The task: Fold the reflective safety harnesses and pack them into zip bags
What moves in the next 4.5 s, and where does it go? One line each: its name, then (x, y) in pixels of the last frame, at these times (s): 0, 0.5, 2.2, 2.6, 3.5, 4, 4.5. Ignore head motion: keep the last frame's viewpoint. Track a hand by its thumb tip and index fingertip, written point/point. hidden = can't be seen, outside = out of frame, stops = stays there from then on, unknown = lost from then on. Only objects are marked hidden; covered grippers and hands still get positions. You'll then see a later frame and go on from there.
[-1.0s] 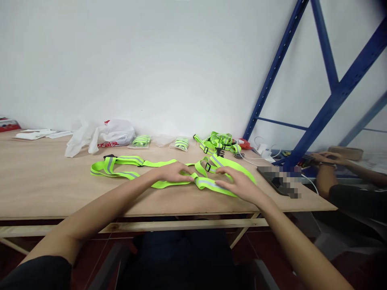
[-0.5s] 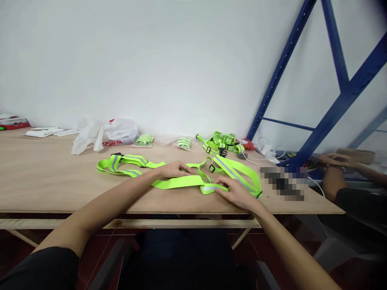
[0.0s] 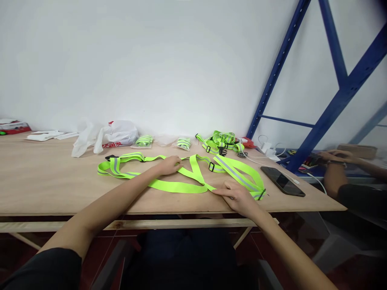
neon green reflective safety harness: (192, 174) (192, 173) (187, 174) (187, 171) (187, 177) stops
left hand: (185, 165)/(182, 167) (203, 209)/(204, 184) (158, 213)/(163, 189) (201, 202)/(207, 187) (260, 238)/(254, 208) (250, 199)/(250, 184) (230, 166)/(229, 156)
right hand: (221, 191)/(211, 191) (217, 200)/(209, 189) unknown

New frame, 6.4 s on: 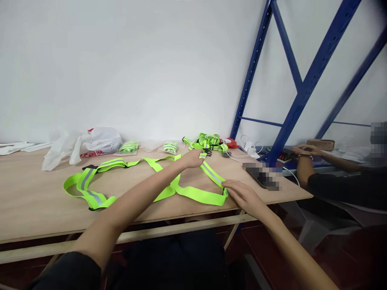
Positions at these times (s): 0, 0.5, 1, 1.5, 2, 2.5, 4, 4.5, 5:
neon green reflective safety harness: (174, 182) (173, 181) (173, 181) (173, 182) (173, 182) (172, 182) (165, 184) (166, 184) (156, 180)
left hand: (205, 158)/(205, 153) (171, 218)/(173, 191) (174, 220)/(172, 191) (174, 221)/(171, 191) (173, 222)/(170, 193) (172, 218)/(172, 188) (137, 186)/(138, 183) (160, 191)/(160, 177) (154, 182)/(160, 175)
right hand: (229, 189)/(221, 186) (226, 183)/(226, 190) (212, 185)/(209, 178) (215, 187)/(212, 178) (220, 186)/(219, 179) (220, 186)/(216, 176) (189, 210)/(188, 215) (157, 207)/(160, 212) (164, 174)/(164, 181)

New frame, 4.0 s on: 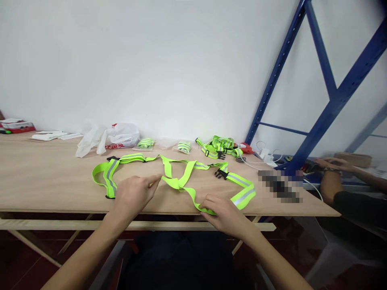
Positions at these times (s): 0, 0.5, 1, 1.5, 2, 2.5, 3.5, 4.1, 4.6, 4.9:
neon green reflective safety harness: (181, 181) (183, 181) (175, 176) (183, 170) (185, 164) (197, 155) (175, 150) (180, 144) (187, 144) (190, 164)
left hand: (157, 179)/(157, 177) (178, 186)/(177, 174) (174, 178)/(178, 172) (180, 159)/(188, 157) (169, 142)/(178, 138) (140, 98)/(148, 96) (120, 98)/(125, 99) (115, 94)/(116, 91) (102, 89)/(102, 88) (134, 120)/(127, 124)
right hand: (204, 209)/(202, 213) (173, 201)/(176, 206) (184, 171)/(183, 178) (179, 170)/(170, 162) (210, 134)/(205, 130) (244, 109)/(240, 105) (243, 121)/(246, 119) (252, 116)/(258, 118) (270, 108)/(276, 101) (241, 126)/(246, 131)

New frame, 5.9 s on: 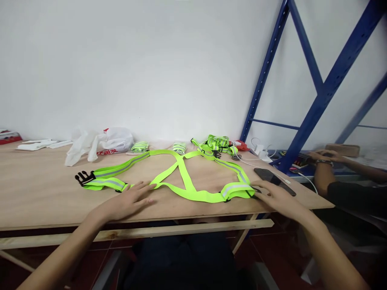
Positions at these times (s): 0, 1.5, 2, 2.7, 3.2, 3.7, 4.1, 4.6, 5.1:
neon green reflective safety harness: (184, 175) (173, 176) (177, 178) (181, 171) (183, 174) (183, 174) (185, 178) stops
left hand: (155, 198)/(156, 184) (91, 173)/(79, 182) (93, 174)/(82, 179) (88, 173)/(77, 182) (175, 187)/(177, 182) (176, 196)/(173, 193) (176, 203)/(173, 199) (178, 206)/(175, 200) (178, 207)/(174, 201)
right hand: (254, 190)/(249, 184) (256, 189)/(258, 190) (252, 185)/(256, 179) (263, 177)/(265, 176) (193, 186)/(194, 186) (199, 193)/(199, 184) (203, 200)/(201, 189) (203, 207)/(199, 195) (202, 208)/(197, 196)

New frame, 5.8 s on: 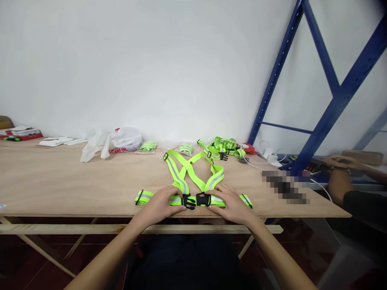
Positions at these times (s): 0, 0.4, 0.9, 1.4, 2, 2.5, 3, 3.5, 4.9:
left hand: (186, 206)/(183, 199) (185, 206)/(182, 199) (185, 206)/(182, 199) (188, 203)/(185, 197) (190, 200)/(186, 195) (189, 200)/(185, 195) (192, 201)/(186, 196) (195, 205)/(189, 199) (187, 206)/(187, 198)
right hand: (209, 206)/(205, 195) (210, 207)/(205, 196) (210, 207)/(203, 195) (210, 207)/(204, 194) (211, 203)/(205, 191) (214, 198)/(208, 187) (211, 202)/(207, 189) (208, 208)/(204, 193) (209, 208)/(202, 193)

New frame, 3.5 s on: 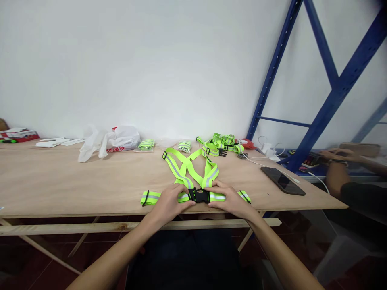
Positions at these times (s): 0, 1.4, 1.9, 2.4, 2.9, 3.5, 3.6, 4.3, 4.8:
left hand: (193, 201)/(188, 195) (186, 202)/(186, 195) (161, 207)/(166, 195) (145, 203)/(150, 192) (151, 191)/(157, 184) (152, 184)/(155, 176) (150, 184)/(153, 175) (148, 203)/(154, 192) (202, 220)/(206, 193)
right hand: (207, 204)/(202, 189) (207, 204)/(201, 189) (215, 203)/(210, 186) (245, 206)/(237, 191) (241, 202)/(232, 188) (251, 184)/(241, 174) (252, 183)/(242, 173) (246, 205)/(236, 192) (226, 174)/(222, 172)

